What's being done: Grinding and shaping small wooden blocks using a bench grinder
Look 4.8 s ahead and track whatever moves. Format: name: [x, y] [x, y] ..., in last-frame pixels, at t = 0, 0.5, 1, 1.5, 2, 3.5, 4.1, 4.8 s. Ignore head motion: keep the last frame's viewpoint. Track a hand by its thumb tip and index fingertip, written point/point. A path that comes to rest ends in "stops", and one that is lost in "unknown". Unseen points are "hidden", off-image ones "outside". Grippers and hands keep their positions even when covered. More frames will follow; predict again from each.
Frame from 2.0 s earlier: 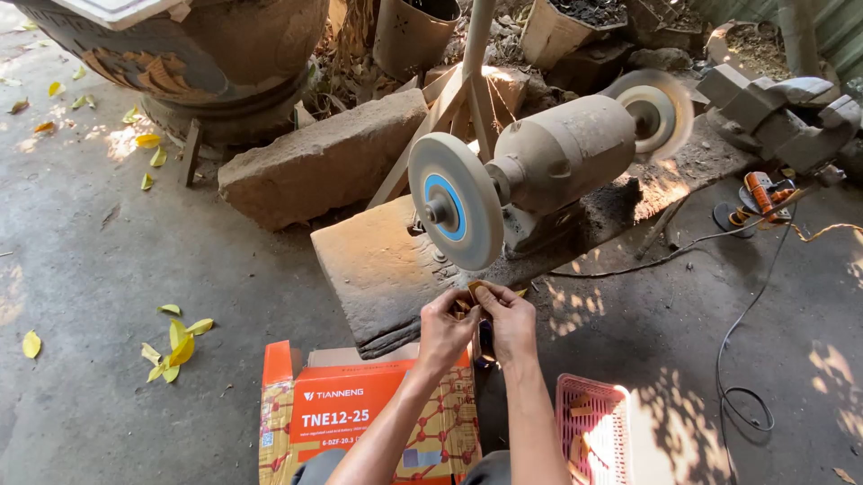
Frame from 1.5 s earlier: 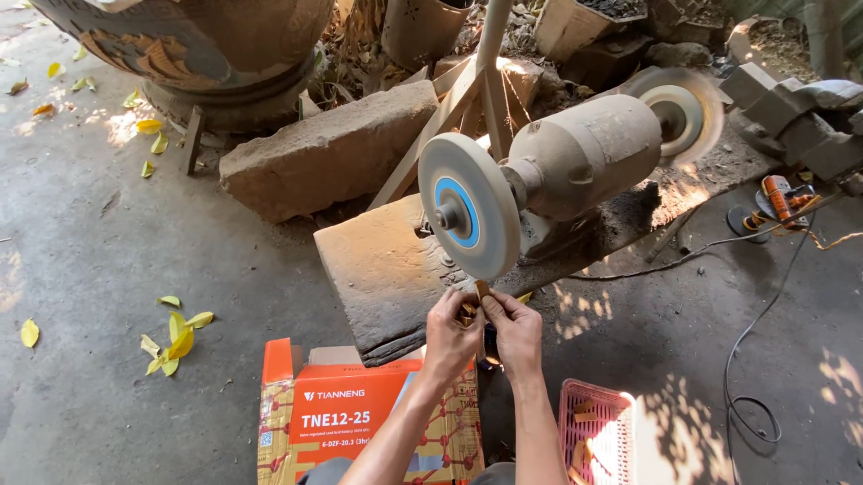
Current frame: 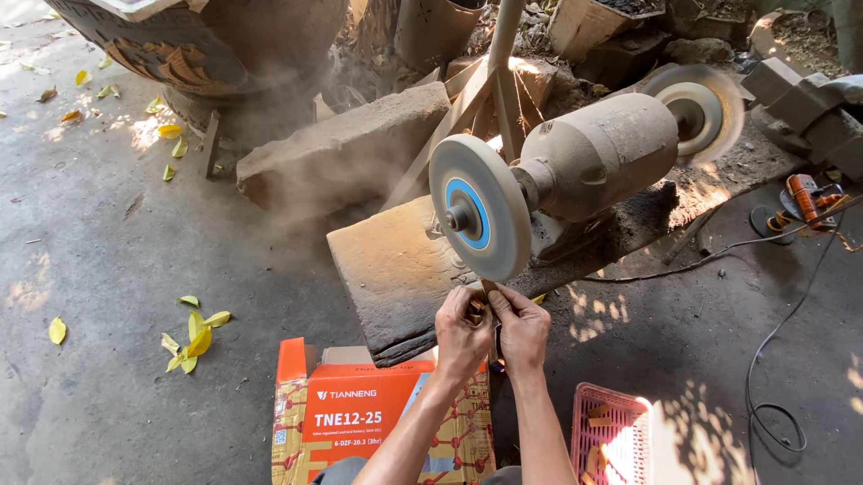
small wooden block: [489, 287] [492, 287] [496, 287] [492, 287] [493, 286] [483, 283] [468, 286] [477, 289]
bunch of small wooden blocks: [476, 311] [480, 311] [482, 311] [480, 309] [480, 307] [458, 293] [446, 303] [453, 305]
left hand: [486, 304]/[491, 303] [490, 303]/[494, 301] [496, 307]/[498, 303] [493, 305]/[495, 303] [491, 304]/[495, 300] [485, 286]/[483, 286] [455, 297]/[452, 284] [484, 300]/[474, 299]

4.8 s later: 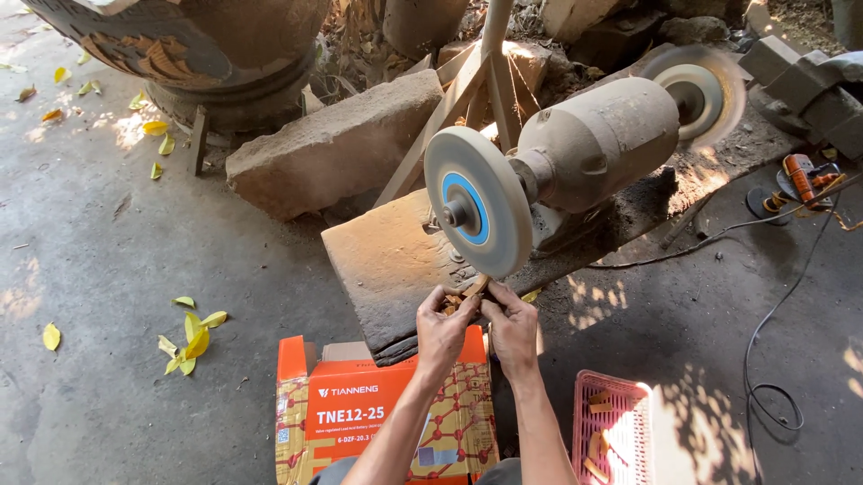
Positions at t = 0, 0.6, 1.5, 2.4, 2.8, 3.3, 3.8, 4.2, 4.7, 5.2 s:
bunch of small wooden blocks: [452, 303] [443, 300] [451, 300] [455, 292] [437, 294] [442, 294] [450, 291] [451, 297] stops
left hand: [483, 297]/[472, 296] [469, 298]/[460, 295] [478, 298]/[472, 296] [479, 289]/[476, 290] [457, 291]/[458, 288] [473, 293]/[463, 288] [486, 288]/[475, 284] [481, 294]/[470, 290] [475, 291]/[464, 288] [473, 295]/[467, 294]
right hand: [478, 306]/[473, 279] [471, 313]/[469, 276] [483, 298]/[482, 282] [496, 284]/[500, 279] [474, 282]/[476, 277] [471, 292]/[471, 273] [476, 291]/[481, 271] [477, 295]/[481, 277] [470, 303]/[473, 275] [470, 294]/[472, 283]

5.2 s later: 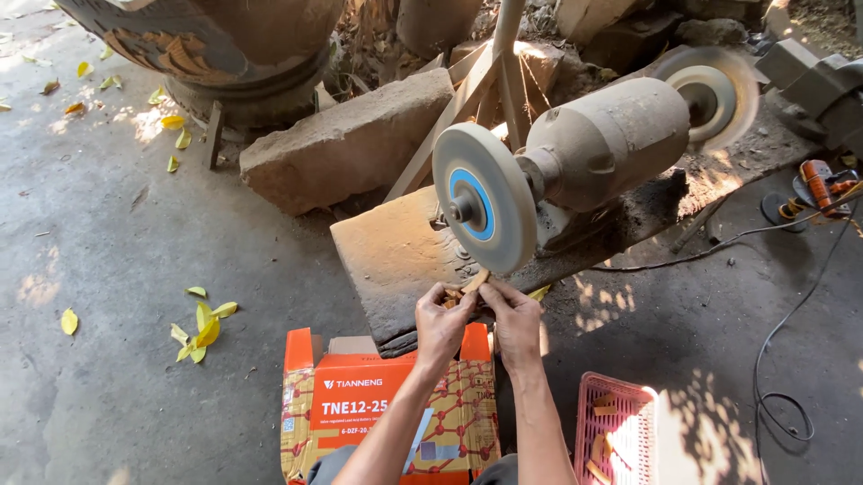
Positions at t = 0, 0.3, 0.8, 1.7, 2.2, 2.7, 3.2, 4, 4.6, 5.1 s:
small wooden block: [476, 282] [505, 305] [513, 302] [528, 297] [518, 295] [522, 295] [526, 296] stops
small wooden block: hidden hidden [472, 312] [494, 281] stops
bunch of small wooden blocks: [452, 296] [465, 315] [454, 327] [476, 307] [471, 304] [473, 304] stops
left hand: [480, 292]/[474, 290] [455, 271]/[471, 291] [461, 286]/[469, 295] [499, 297]/[493, 295] [492, 292]/[488, 292] [495, 293]/[490, 293] [499, 293]/[492, 293] stops
right hand: [477, 290]/[479, 279] [504, 286]/[509, 291] [486, 305]/[491, 295] [493, 285]/[492, 283] [486, 282]/[485, 285] [486, 281]/[489, 284] [491, 282]/[492, 284] [500, 280]/[500, 284] [494, 280]/[496, 281] [491, 278]/[494, 280]

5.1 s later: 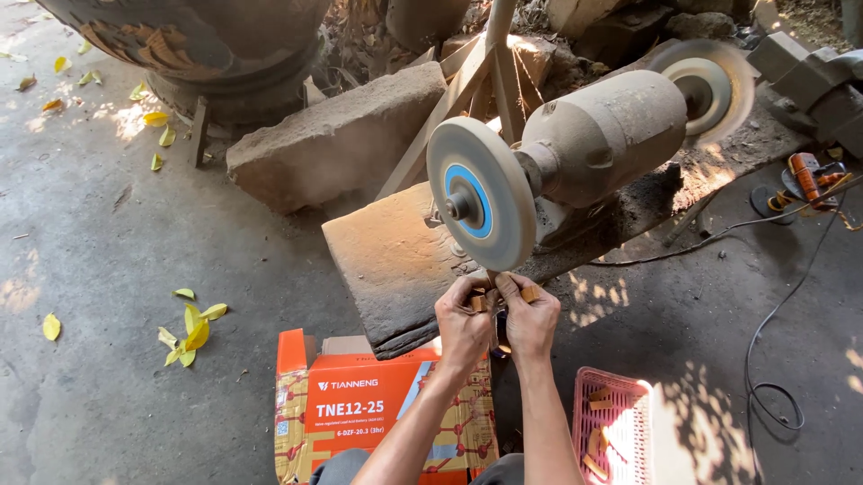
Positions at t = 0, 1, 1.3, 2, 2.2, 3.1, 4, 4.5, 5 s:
small wooden block: [530, 292] [520, 283] [542, 287] [517, 284] [528, 282] [506, 286] [501, 293] [538, 285] [505, 279]
small wooden block: [492, 276] [475, 273] [497, 276] [478, 276] [496, 276] [481, 278] [477, 285] [500, 276] [473, 274]
bunch of small wooden blocks: [477, 302] [446, 291] [466, 286] [450, 294] [465, 286] [456, 294] [453, 298] [463, 283] [446, 292]
left hand: [499, 293]/[496, 290] [476, 279]/[471, 278] [499, 276]/[493, 278] [475, 296]/[467, 285] [496, 280]/[487, 281] [477, 292]/[469, 291] [477, 293]/[474, 284] [494, 275]/[487, 278] [467, 283]/[458, 277]
right hand: [490, 277]/[493, 279] [484, 275]/[491, 277] [514, 272]/[517, 273] [487, 281]/[487, 280] [497, 279]/[496, 268] [480, 292]/[482, 276] [480, 298]/[482, 286] [507, 271]/[512, 274] [481, 277]/[484, 278]

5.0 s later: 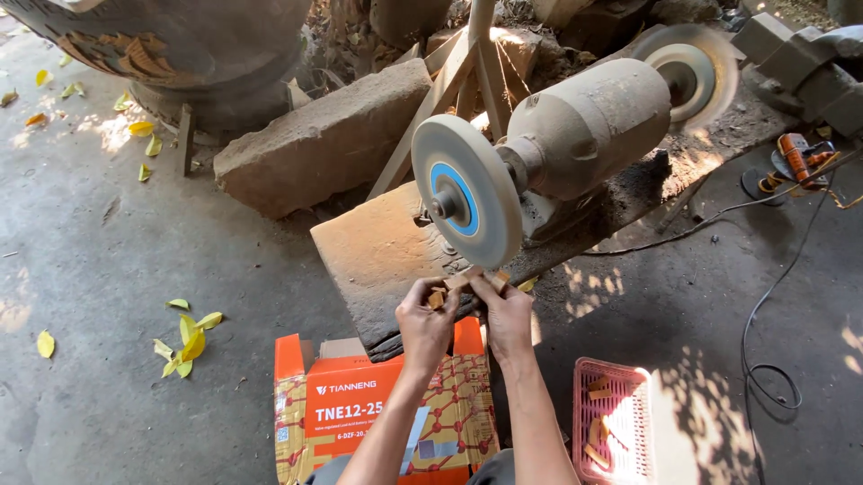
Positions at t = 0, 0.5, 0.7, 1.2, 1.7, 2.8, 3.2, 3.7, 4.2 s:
small wooden block: [495, 282] [506, 278] [508, 281] [497, 287] [499, 289] [527, 284] [513, 294] [519, 298] [507, 294]
small wooden block: [462, 278] [475, 275] [472, 276] [467, 284] [470, 285] [490, 299] hidden hidden hidden
small wooden block: hidden hidden hidden hidden hidden [473, 316] [468, 291] [483, 284] [475, 280]
bunch of small wooden blocks: [436, 298] [450, 289] [448, 287] [443, 300] [443, 303] [455, 342] [450, 298] [460, 298] [457, 295]
left hand: [456, 287]/[447, 281] [475, 285]/[462, 287] [477, 284]/[465, 287] [466, 296]/[455, 301] [467, 299]/[456, 303] [469, 300]/[475, 302] [486, 300]/[471, 301] [497, 296]/[488, 294] [483, 294]/[476, 295]
right hand: [470, 281]/[474, 281] [481, 283]/[481, 272] [480, 281]/[479, 271] [473, 295]/[474, 277] [480, 297]/[480, 282] [500, 285]/[500, 296] [486, 287]/[487, 303] [488, 290]/[490, 283] [471, 281]/[474, 278]

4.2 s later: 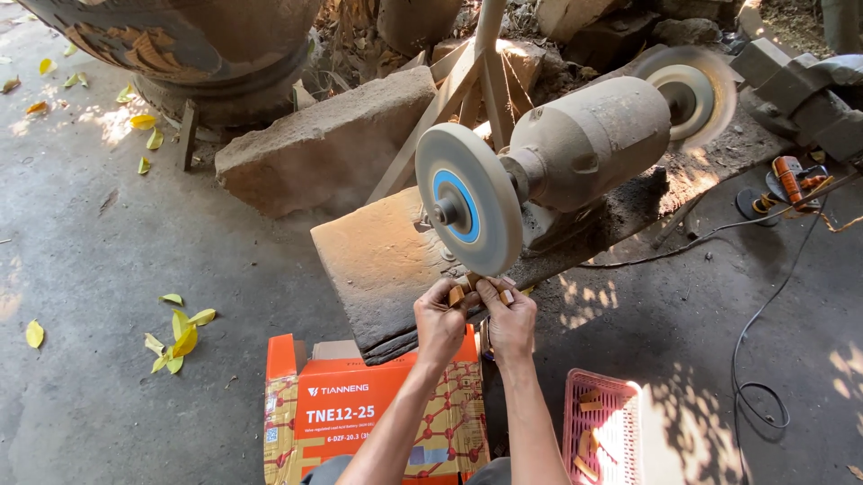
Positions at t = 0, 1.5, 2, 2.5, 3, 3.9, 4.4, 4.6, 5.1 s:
small wooden block: [506, 295] [512, 293] [516, 294] [517, 293] [514, 294] [510, 286] [532, 291] [507, 289] [517, 289]
bunch of small wooden blocks: [456, 294] [464, 292] [466, 293] [468, 292] [464, 295] [438, 293] [457, 288] [438, 293] [450, 284]
left hand: [482, 295]/[475, 295] [482, 289]/[478, 292] [487, 287]/[480, 290] [492, 290]/[483, 292] [483, 291]/[478, 291] [462, 283]/[458, 285] [483, 278]/[479, 288] [463, 284]/[460, 286] [485, 278]/[475, 283]
right hand: [470, 281]/[474, 278] [480, 275]/[482, 279] [482, 275]/[484, 280] [487, 274]/[487, 279] [481, 274]/[482, 283] [475, 279]/[484, 282] [503, 274]/[505, 279] [476, 279]/[483, 283] [481, 284]/[480, 271]

